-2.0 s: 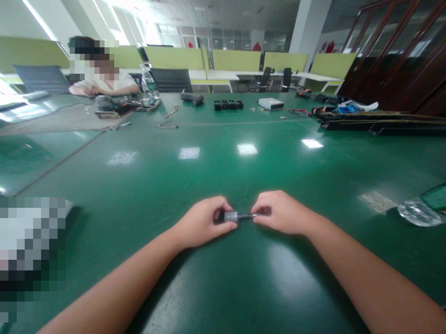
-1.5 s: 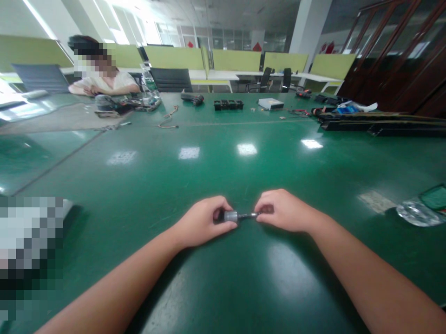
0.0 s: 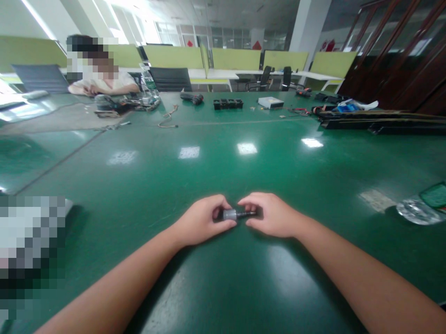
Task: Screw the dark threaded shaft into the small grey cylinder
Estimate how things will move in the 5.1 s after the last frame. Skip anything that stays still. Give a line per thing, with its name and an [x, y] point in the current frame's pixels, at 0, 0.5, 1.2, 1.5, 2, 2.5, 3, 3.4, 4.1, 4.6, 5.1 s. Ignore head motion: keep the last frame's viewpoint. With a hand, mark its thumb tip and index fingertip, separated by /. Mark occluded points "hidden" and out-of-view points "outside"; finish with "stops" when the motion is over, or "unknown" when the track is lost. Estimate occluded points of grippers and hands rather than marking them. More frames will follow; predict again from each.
right hand: [249, 223]/[239, 209] [245, 220]/[239, 215] [246, 220]/[241, 217] [247, 220]/[242, 217] [249, 219]/[244, 217] [252, 218]/[246, 217] [253, 218]/[248, 216] [255, 218]/[249, 217] [259, 216]/[253, 216] [266, 212]/[259, 211] [251, 219]/[239, 207]

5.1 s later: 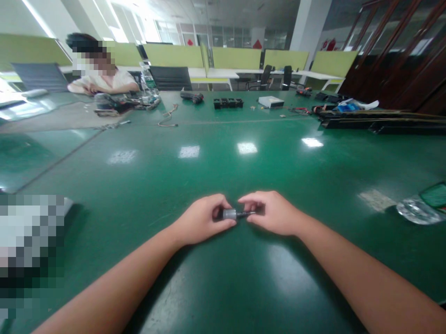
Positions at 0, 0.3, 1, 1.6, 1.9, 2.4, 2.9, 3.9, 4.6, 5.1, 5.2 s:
right hand: [251, 219]/[239, 206] [252, 219]/[241, 206] [246, 219]/[239, 215] [246, 216]/[240, 213] [247, 217]/[241, 214] [248, 219]/[242, 215] [250, 217]/[244, 216] [254, 217]/[251, 216] [258, 215]/[254, 214] stops

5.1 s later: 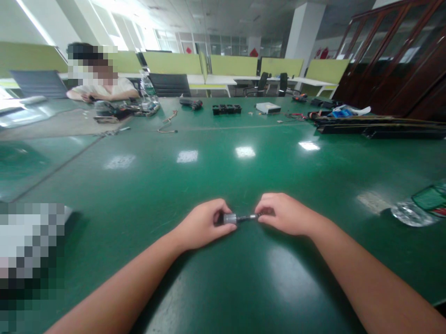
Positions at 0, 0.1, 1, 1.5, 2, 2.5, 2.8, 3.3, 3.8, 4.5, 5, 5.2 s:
right hand: [261, 219]/[257, 218] [259, 219]/[256, 218] [244, 224]/[238, 219] [244, 223]/[238, 220] [246, 223]/[240, 221] [246, 223]/[241, 222] [247, 223]/[242, 221] [249, 222]/[245, 221] [251, 222]/[247, 221] [256, 221]/[252, 221] [264, 218]/[260, 218] [264, 219]/[259, 219]

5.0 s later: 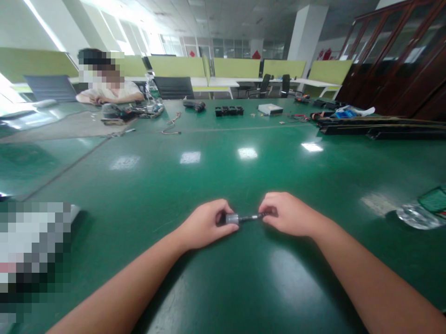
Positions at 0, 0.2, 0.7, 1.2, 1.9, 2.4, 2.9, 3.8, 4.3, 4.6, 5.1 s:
right hand: [266, 218]/[262, 218] [266, 220]/[261, 219] [255, 220]/[247, 219] [247, 219]/[236, 205] [248, 222]/[245, 217] [245, 222]/[242, 220] [247, 222]/[244, 220] [252, 222]/[249, 220] [255, 222]/[252, 220] [256, 222]/[253, 221] [260, 221]/[256, 219]

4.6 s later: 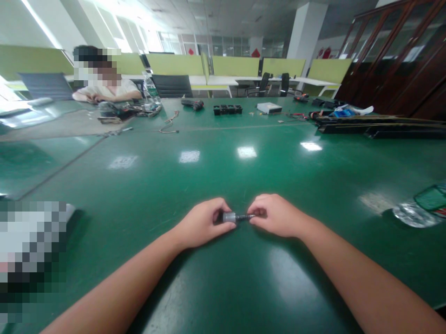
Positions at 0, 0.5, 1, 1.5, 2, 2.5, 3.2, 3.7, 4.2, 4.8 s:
right hand: [253, 221]/[250, 220] [256, 220]/[253, 218] [264, 217]/[260, 216] [245, 224]/[236, 212] [244, 223]/[239, 217] [242, 222]/[238, 219] [245, 222]/[241, 220] [247, 222]/[243, 220] [249, 221]/[244, 219] [252, 221]/[248, 219]

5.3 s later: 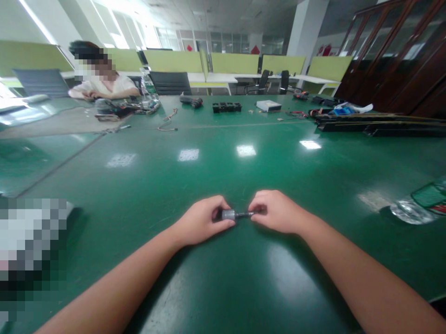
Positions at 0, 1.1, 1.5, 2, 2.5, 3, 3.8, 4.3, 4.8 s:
right hand: [254, 217]/[251, 216] [250, 219]/[240, 208] [247, 221]/[240, 212] [242, 219]/[238, 217] [245, 219]/[240, 217] [247, 219]/[242, 218] [249, 218]/[245, 216] [252, 217]/[248, 216] [255, 217]/[252, 215]

